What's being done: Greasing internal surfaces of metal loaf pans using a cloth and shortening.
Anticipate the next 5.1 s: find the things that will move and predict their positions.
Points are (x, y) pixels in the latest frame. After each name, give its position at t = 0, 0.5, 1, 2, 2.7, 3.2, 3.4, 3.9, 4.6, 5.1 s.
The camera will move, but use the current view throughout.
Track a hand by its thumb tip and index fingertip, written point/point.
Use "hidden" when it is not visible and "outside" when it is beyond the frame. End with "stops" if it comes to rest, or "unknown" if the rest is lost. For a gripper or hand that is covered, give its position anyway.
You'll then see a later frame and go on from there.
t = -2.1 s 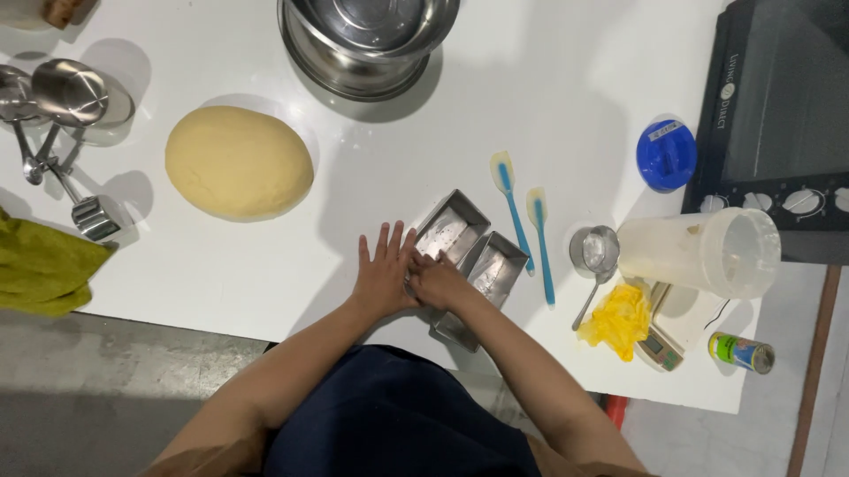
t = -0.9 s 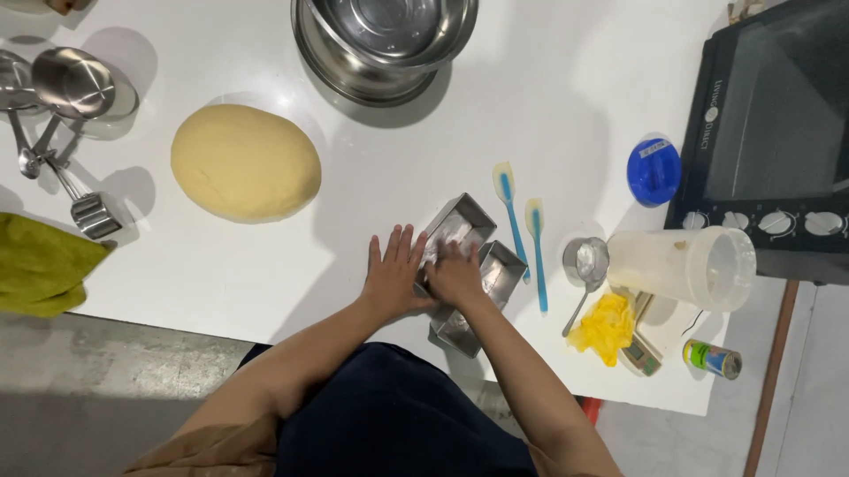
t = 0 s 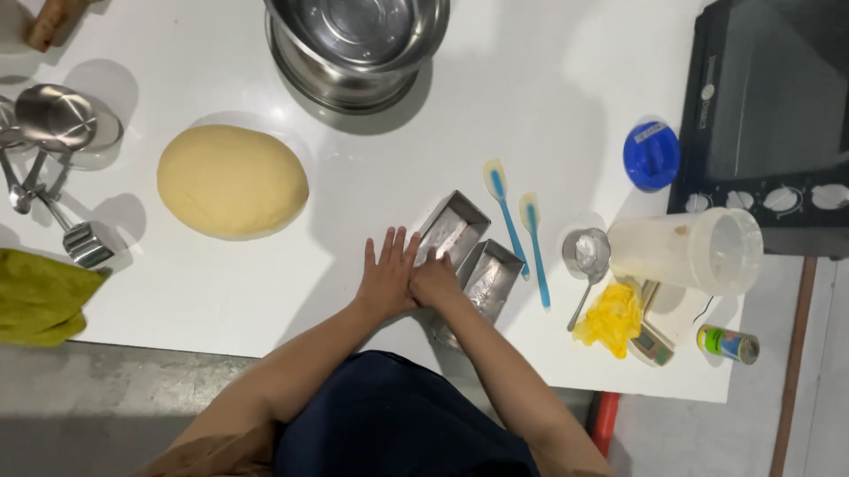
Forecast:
large steel mixing bowl: (358, 24) (358, 24) (358, 24) (358, 24) outside (320, 115) (341, 199) (432, 240) (331, 310) (349, 317)
left hand: (427, 301)/(411, 233) (431, 307)/(415, 238) (425, 299)/(413, 229) (420, 263)/(411, 212) (320, 86)/(333, 74) (309, 227)/(321, 214) (311, 292)/(326, 282) (371, 312)/(390, 304) (332, 386)/(348, 370) (352, 419)/(368, 394)
right hand: (416, 279)/(422, 272) (417, 249)/(423, 234) (415, 239)/(428, 220) (414, 245)/(424, 235) (426, 241)/(424, 219) (485, 233)/(471, 221) (522, 272)/(512, 258) (524, 335)/(518, 321) (455, 280)/(441, 260) (364, 339)/(335, 311)

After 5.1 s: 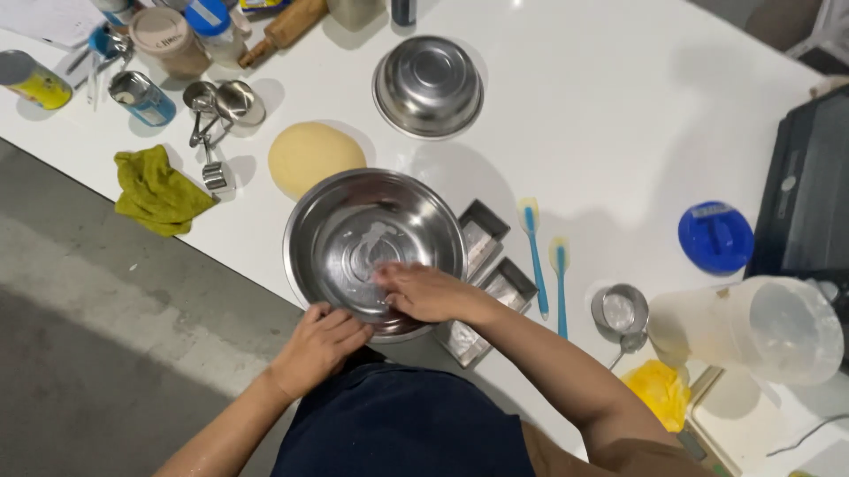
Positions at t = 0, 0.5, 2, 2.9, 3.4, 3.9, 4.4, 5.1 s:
large steel mixing bowl: (375, 252) (382, 288) (367, 288) (304, 168) (323, 174) stops
plastic bag of yellow shortening: (659, 392) (659, 392) (659, 392) (659, 392) (659, 392) (630, 409) (640, 400) (595, 380)
left hand: (350, 346)/(370, 326) (344, 373)/(371, 353) (297, 265)/(307, 264) (250, 187)/(245, 191) (424, 327)/(425, 314) (508, 345)/(504, 336) (612, 382)/(609, 377) (589, 344)/(590, 357)
right hand: (384, 297)/(369, 272) (385, 312)/(372, 287) (443, 230)/(434, 246) (545, 313)/(537, 303) (456, 316)/(461, 297) (627, 447)/(635, 441) (612, 414)/(620, 402) (609, 392)/(597, 385)

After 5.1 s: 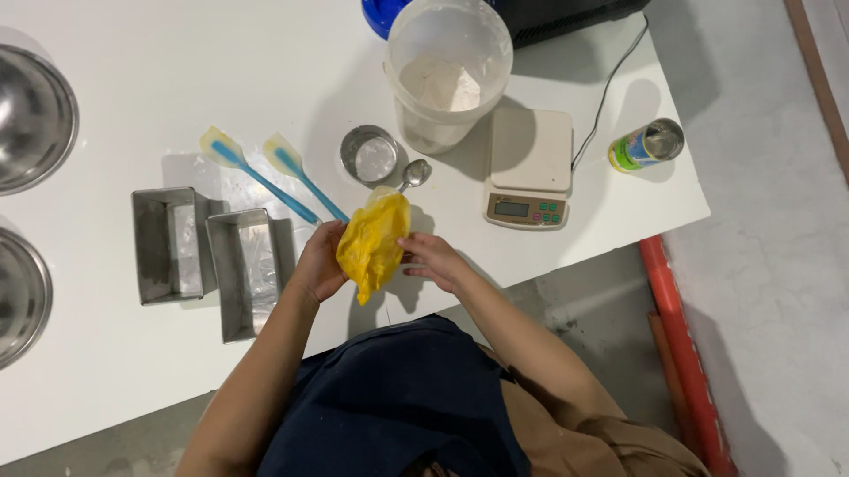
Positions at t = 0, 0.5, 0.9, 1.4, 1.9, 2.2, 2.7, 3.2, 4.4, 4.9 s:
metal loaf pan: (245, 273) (245, 273) (245, 273) (245, 273) (245, 273) (245, 273) (245, 273) (245, 273) (245, 273) (258, 285)
plastic bag of yellow shortening: (373, 242) (364, 243) (368, 232) (321, 254) (321, 247) (307, 250) (286, 258) (265, 279) (100, 344) (103, 341)
left hand: (337, 221)/(360, 225) (327, 242)/(331, 238) (343, 243)/(355, 235) (245, 236)/(331, 214) (278, 239)/(340, 224) (259, 240)/(316, 218) (217, 238)/(273, 204) (199, 260)/(276, 222) (53, 310)/(91, 304) (244, 327)/(236, 320)
right hand: (403, 236)/(401, 235) (404, 221)/(392, 230) (343, 267)/(344, 249) (415, 259)/(391, 259) (349, 272)/(352, 253) (345, 268)/(350, 249) (336, 354)/(326, 349) (312, 281)/(298, 258) (286, 248)/(273, 236) (286, 242)/(280, 240)

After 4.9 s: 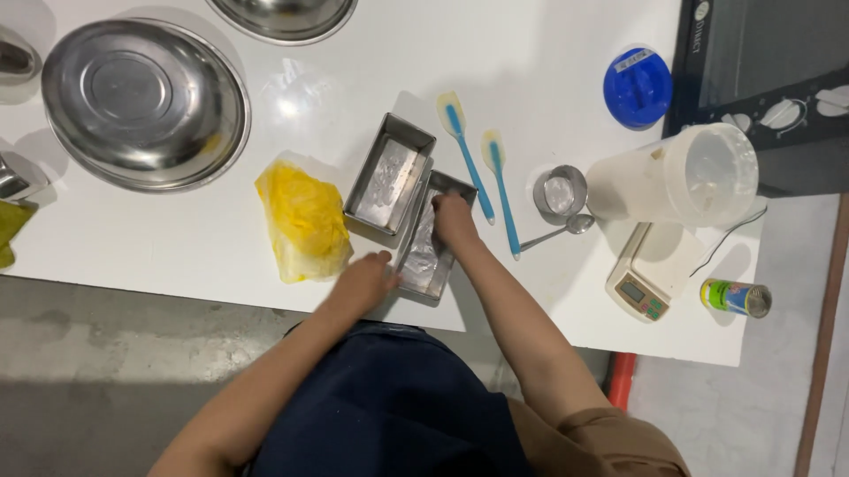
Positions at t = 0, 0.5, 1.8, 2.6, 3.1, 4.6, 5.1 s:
metal loaf pan: (431, 238) (446, 232) (435, 255) (435, 258) (441, 232) (442, 224) (443, 224)
left hand: (397, 267)/(386, 256) (395, 269)/(395, 260) (407, 244)/(423, 220) (411, 250)/(420, 227) (417, 243)/(435, 205) (410, 237)/(431, 201) (409, 237)/(431, 203)
right hand: (441, 208)/(433, 203) (422, 275)/(408, 262) (417, 277)/(421, 266) (440, 257)/(445, 236) (447, 267)/(439, 251) (439, 253)/(432, 238) (464, 247)/(458, 230)

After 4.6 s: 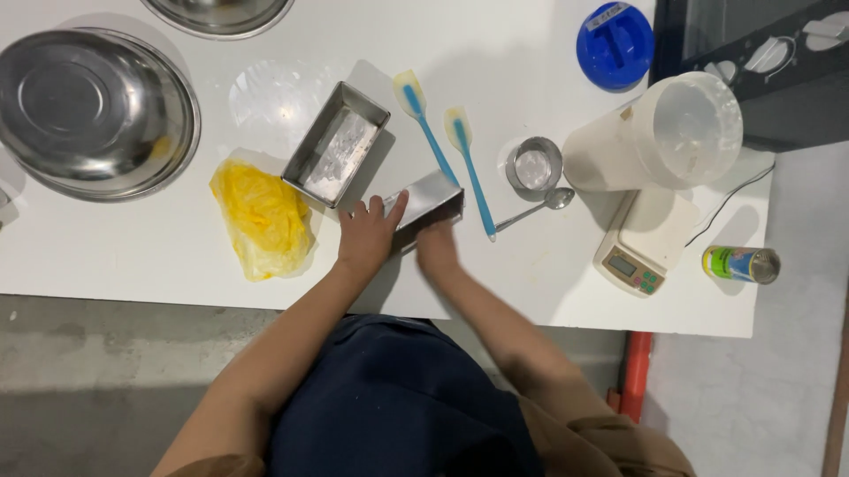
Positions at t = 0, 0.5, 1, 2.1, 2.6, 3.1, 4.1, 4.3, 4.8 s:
metal loaf pan: (414, 212) (415, 212) (418, 207) (419, 134) (401, 133) (418, 145) (414, 128) (407, 128) (425, 133)
left hand: (383, 227)/(402, 189) (382, 227)/(402, 191) (401, 220)/(386, 178) (402, 148)/(383, 102) (386, 162)/(390, 135) (358, 147)/(353, 115) (338, 127)/(337, 111) (337, 128)/(340, 115) (382, 148)/(354, 111)
right hand: (421, 242)/(413, 228) (445, 234)/(439, 218) (372, 288)/(377, 283) (411, 244)/(409, 209) (406, 237)/(408, 204) (449, 187)/(459, 136) (409, 146)/(423, 152) (358, 190)/(364, 201) (368, 195)/(368, 177)

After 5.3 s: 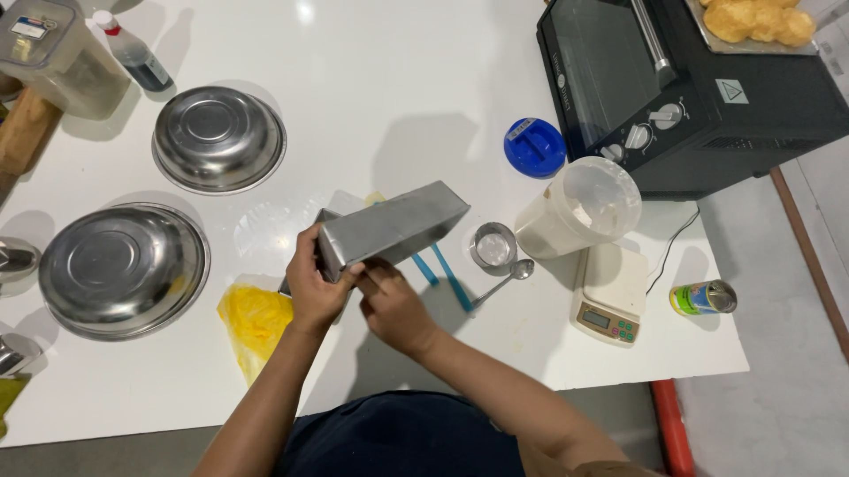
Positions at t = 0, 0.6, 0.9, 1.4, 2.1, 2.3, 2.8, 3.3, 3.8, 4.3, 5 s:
metal loaf pan: (393, 232) (380, 222) (383, 223) (371, 224) (364, 212) (325, 211) (352, 283) (392, 309) (391, 288) stops
plastic bag of yellow shortening: (256, 325) (256, 325) (256, 325) (256, 325) (256, 325) (256, 325) (256, 325) (256, 325) (256, 325) (223, 342) (141, 340)
left hand: (366, 262)/(327, 225) (350, 256)/(309, 217) (359, 256)/(315, 214) (343, 242)/(304, 216) (343, 221)/(300, 199) (296, 214)/(258, 203) (284, 297)/(287, 307) (371, 341)/(374, 353) (244, 359)/(241, 355) (237, 337)/(261, 329) (174, 349)/(258, 316)
right hand: (366, 298)/(354, 270) (416, 260)/(404, 240) (401, 265)/(397, 258) (390, 262)/(369, 235) (356, 269)/(346, 255) (353, 294)/(324, 288) (461, 287)/(449, 273) (462, 352)/(444, 334) (412, 341)/(391, 335) (312, 344)/(291, 321) (364, 319)/(341, 310)

